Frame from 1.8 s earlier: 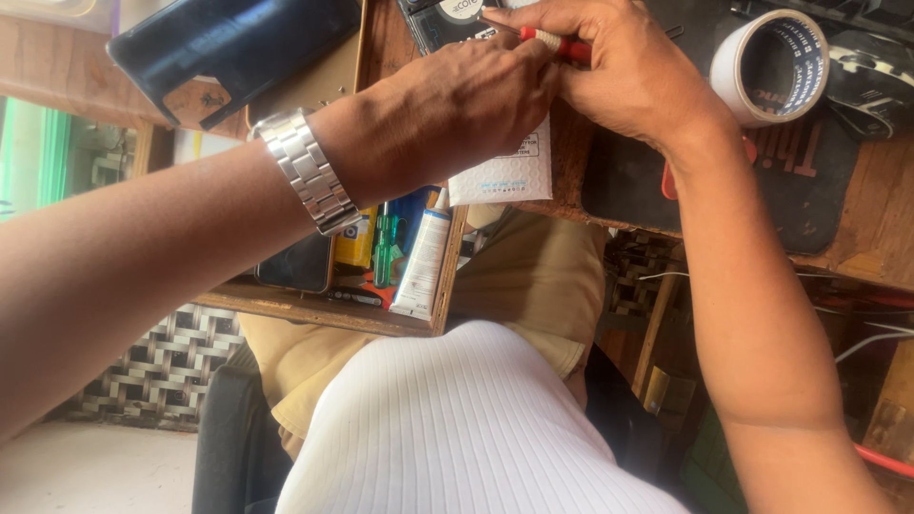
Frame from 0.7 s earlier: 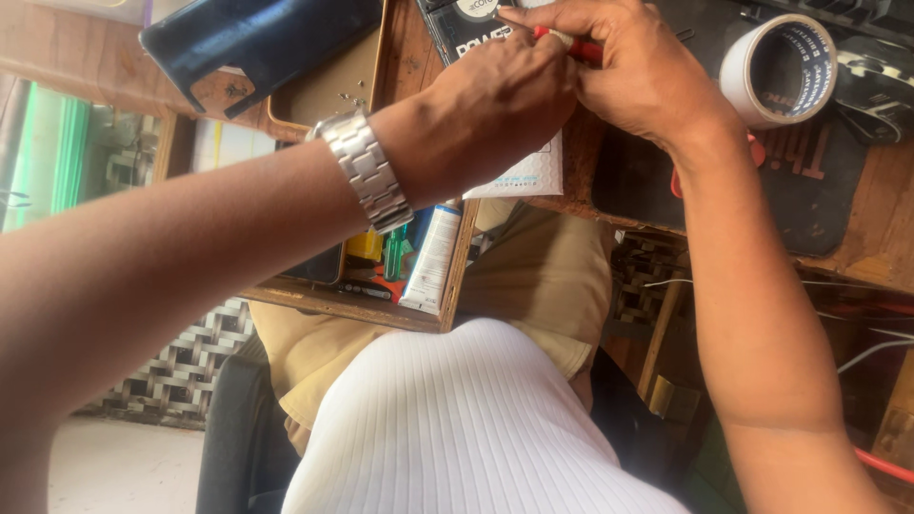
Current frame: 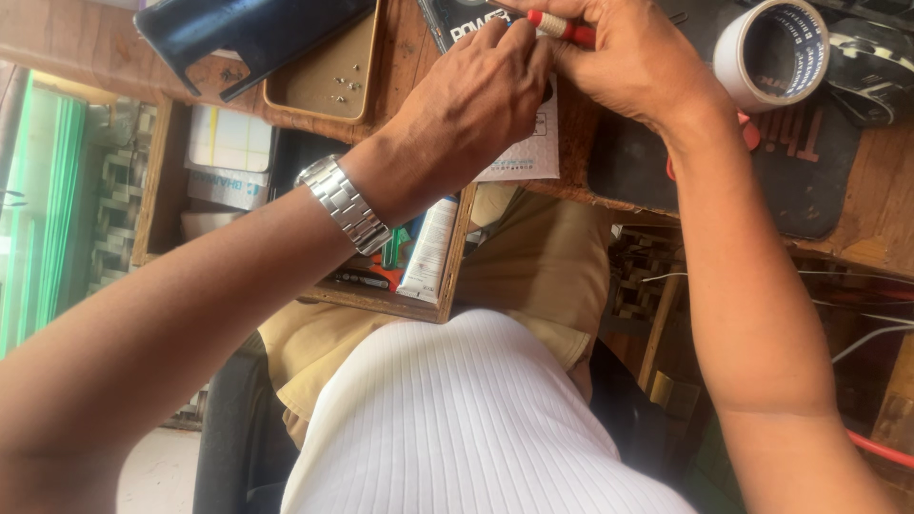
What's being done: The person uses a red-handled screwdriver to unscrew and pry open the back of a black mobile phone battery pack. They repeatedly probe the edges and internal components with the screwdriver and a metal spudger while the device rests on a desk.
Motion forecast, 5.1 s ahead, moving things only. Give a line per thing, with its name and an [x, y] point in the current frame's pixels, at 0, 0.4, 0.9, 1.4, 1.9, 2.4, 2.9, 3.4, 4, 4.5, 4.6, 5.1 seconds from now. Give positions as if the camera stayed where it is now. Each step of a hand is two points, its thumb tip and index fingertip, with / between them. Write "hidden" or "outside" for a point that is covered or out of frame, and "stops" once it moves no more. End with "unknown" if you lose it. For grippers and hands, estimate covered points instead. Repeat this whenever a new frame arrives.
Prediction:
red and white screwdriver: [574, 31] [570, 38] [574, 44] [567, 39] [544, 4] outside outside [544, 1] [552, 3] [552, 5] [550, 7] [588, 8]
black phone with exposed battery: [468, 20] [467, 22] [470, 20] [484, 42] outside outside outside outside outside [457, 1] [457, 2] outside
left hand: [525, 89]/[526, 59] [516, 84]/[515, 64] [527, 116]/[518, 65] [462, 111]/[456, 80] [301, 68]/[277, 34] [318, 97]/[295, 58] [319, 91]/[300, 64] [322, 106]/[305, 68] [326, 104]/[315, 62] [278, 5]/[239, 25] [314, 36]/[287, 39] [443, 72]/[447, 21]
right hand: [542, 48]/[518, 26] [529, 50]/[538, 45] [539, 55]/[536, 42] [516, 52]/[501, 11] [493, 23]/outside [487, 20]/outside [491, 22]/outside [490, 23]/outside [500, 20]/outside [501, 26]/outside [499, 25]/outside [566, 10]/outside

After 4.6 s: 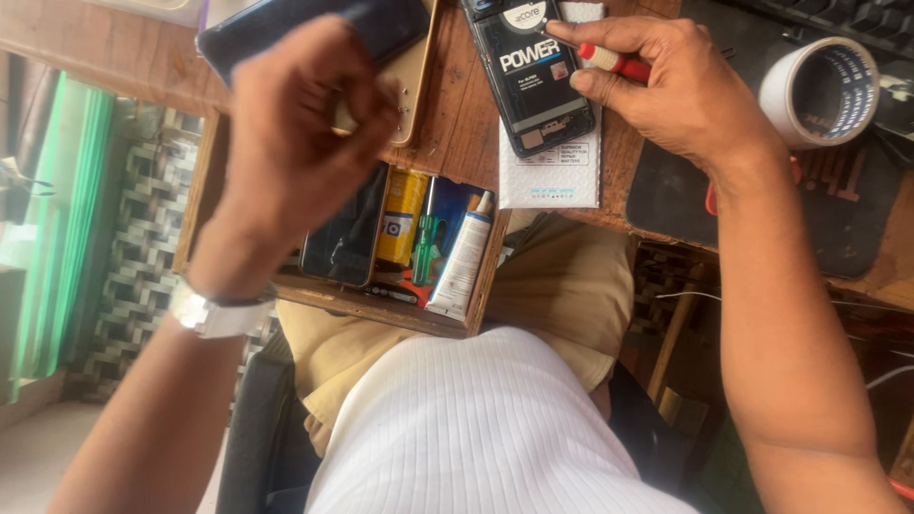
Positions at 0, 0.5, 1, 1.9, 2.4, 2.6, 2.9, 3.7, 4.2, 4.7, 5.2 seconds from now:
red and white screwdriver: [626, 66] [675, 79] [696, 66] [638, 48] [629, 66] [618, 50] [563, 47] hidden hidden hidden hidden
black phone with exposed battery: [528, 54] [532, 39] [538, 7] outside outside outside outside outside outside outside outside
left hand: [393, 96]/[368, 100] [511, 126]/[520, 78] [566, 106]/[580, 61] [543, 87]/[564, 23] [546, 87]/[556, 41] [542, 86]/[555, 41] [537, 80]/[548, 36] [545, 81]/[554, 59] [544, 78]/[559, 45] [559, 69]/[584, 27] [562, 79]/[573, 53]
right hand: [570, 80]/[555, 30] [651, 79]/[678, 33] [663, 80]/[729, 22] [605, 58]/[639, 33] [593, 80]/[653, 79] [582, 69]/[643, 56] [564, 61]/[572, 38] [599, 90]/[653, 90] [582, 45]/[602, 28] [610, 23]/[637, 11] [638, 35]/[628, 32]

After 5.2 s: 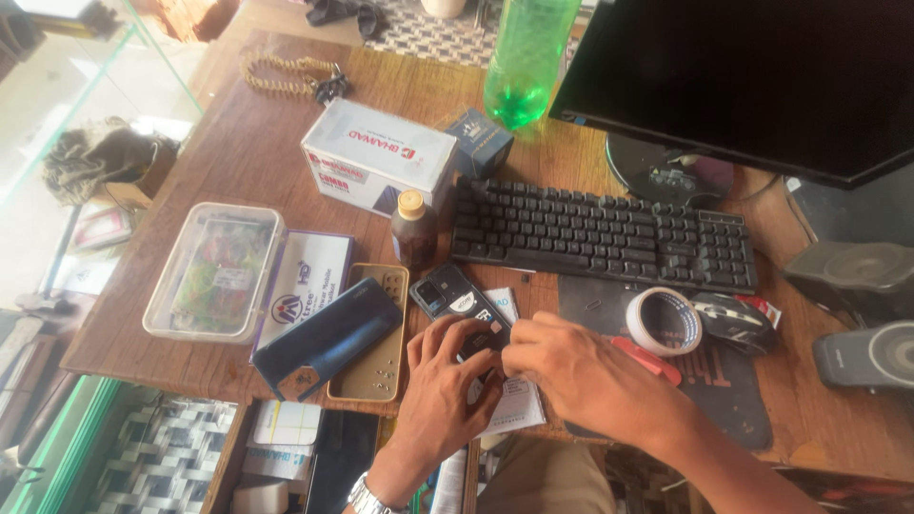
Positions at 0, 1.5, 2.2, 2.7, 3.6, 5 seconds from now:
black phone with exposed battery: [466, 313] [470, 321] [474, 324] stops
left hand: [494, 385]/[497, 372] [502, 397]/[507, 374] [506, 400]/[512, 381] [509, 392]/[514, 375] [516, 395]/[518, 380] [516, 397]/[516, 378]
right hand: [524, 374]/[519, 373] [508, 386]/[523, 363] [526, 391]/[533, 375] [534, 378]/[557, 376] [542, 394]/[548, 383] [541, 395]/[548, 375]

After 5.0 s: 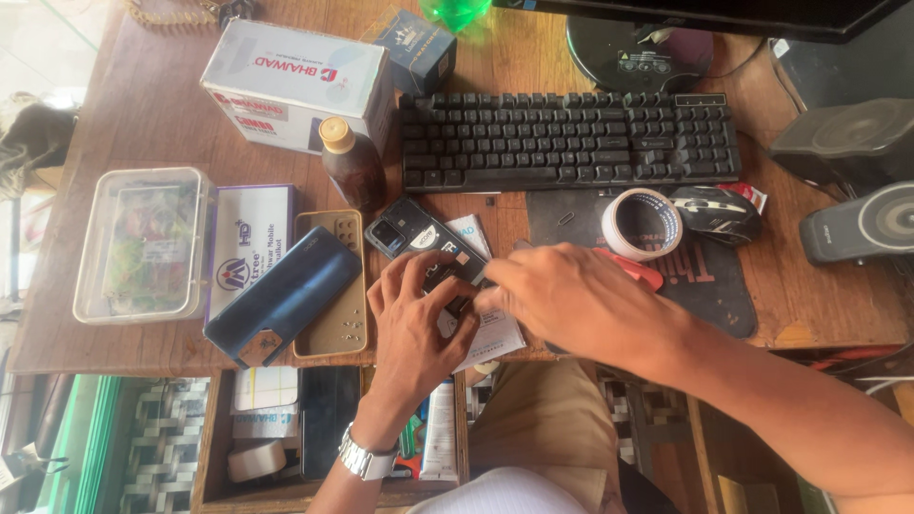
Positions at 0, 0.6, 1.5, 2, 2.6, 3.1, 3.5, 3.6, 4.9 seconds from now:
black phone with exposed battery: [428, 248] [429, 247] [431, 252] [433, 255] [431, 253] [430, 251] [430, 252] [431, 251] [453, 256]
left hand: [474, 318]/[473, 299] [473, 318]/[470, 295] [469, 312]/[476, 299] [474, 312]/[476, 288] [471, 315]/[474, 287] [470, 311]/[475, 294] [470, 311]/[477, 293] [469, 312]/[476, 293] [497, 305]/[499, 300]
right hand: [491, 311]/[498, 290] [495, 309]/[504, 295] [501, 309]/[521, 291] [499, 319]/[496, 305] [500, 304]/[510, 299] [494, 311]/[494, 290] [495, 309]/[507, 298] [494, 317]/[487, 302] [548, 321]/[538, 304]

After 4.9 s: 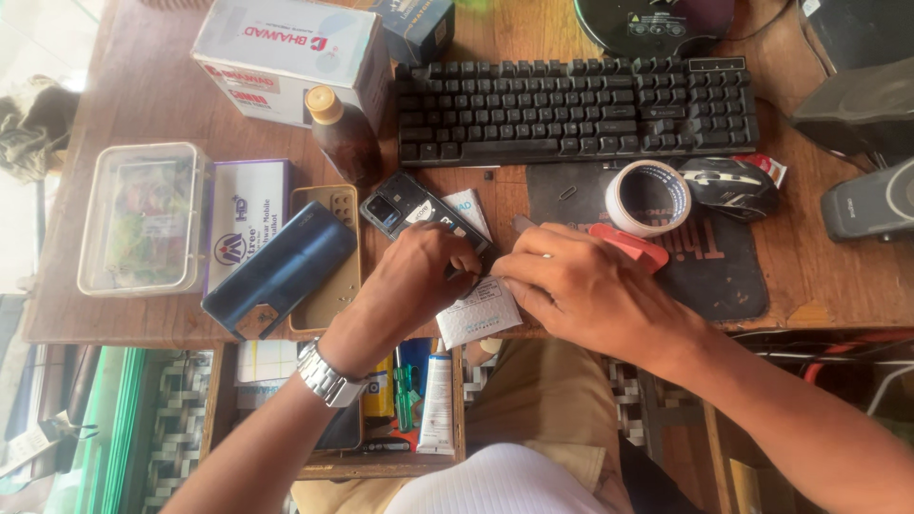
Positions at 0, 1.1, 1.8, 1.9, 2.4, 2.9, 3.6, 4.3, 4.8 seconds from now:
red and white screwdriver: hidden [549, 269] [550, 270] [550, 270] [562, 251] [520, 235] [477, 210] stops
black phone with exposed battery: [426, 224] [440, 225] [441, 225] [442, 225] [442, 227] [439, 224] [443, 211] [446, 207] [450, 210]
left hand: [471, 275]/[473, 270] [487, 279]/[483, 288] [475, 293]/[481, 291] [480, 289]/[486, 287] [490, 284]/[483, 289] [486, 275]/[484, 277] [494, 263]/[492, 261] [488, 255]/[495, 250] [501, 261]/[499, 259]
right hand: [514, 289]/[504, 272] [549, 281]/[543, 259] [549, 279]/[544, 259] [550, 280]/[545, 261] [552, 257]/[552, 235] [498, 234]/[500, 221] [460, 219]/[437, 200] [463, 214]/[442, 193] [476, 214]/[446, 195]

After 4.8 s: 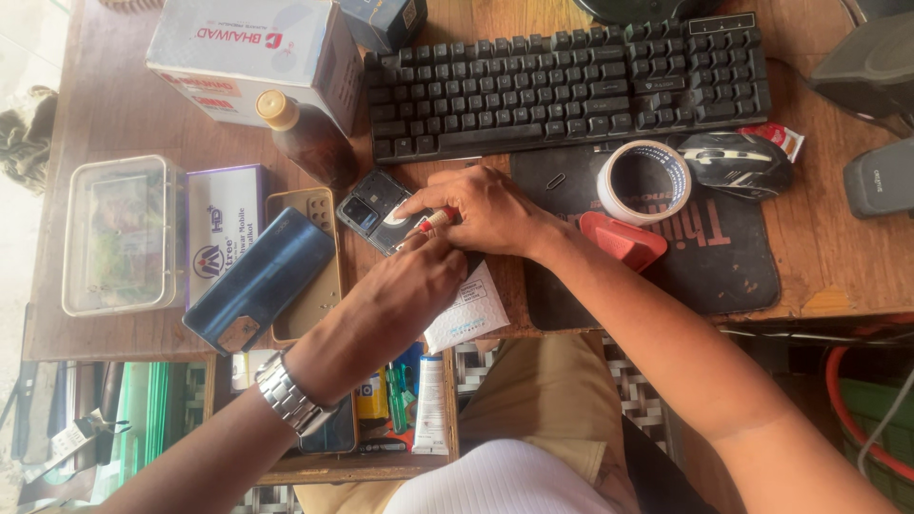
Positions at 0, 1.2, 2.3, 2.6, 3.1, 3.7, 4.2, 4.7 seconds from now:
left hand: [458, 279]/[457, 277] [454, 277]/[456, 265] [465, 285]/[460, 284] [459, 286]/[447, 290] [462, 277]/[455, 280] [455, 282]/[456, 273] [454, 271]/[454, 260] [453, 259]/[455, 269]
right hand: [434, 226]/[397, 209] [419, 233]/[400, 211] [424, 245]/[407, 216] [429, 243]/[409, 213] [429, 239]/[406, 214] [428, 235]/[403, 208] [420, 222]/[402, 197] [434, 218]/[411, 196]

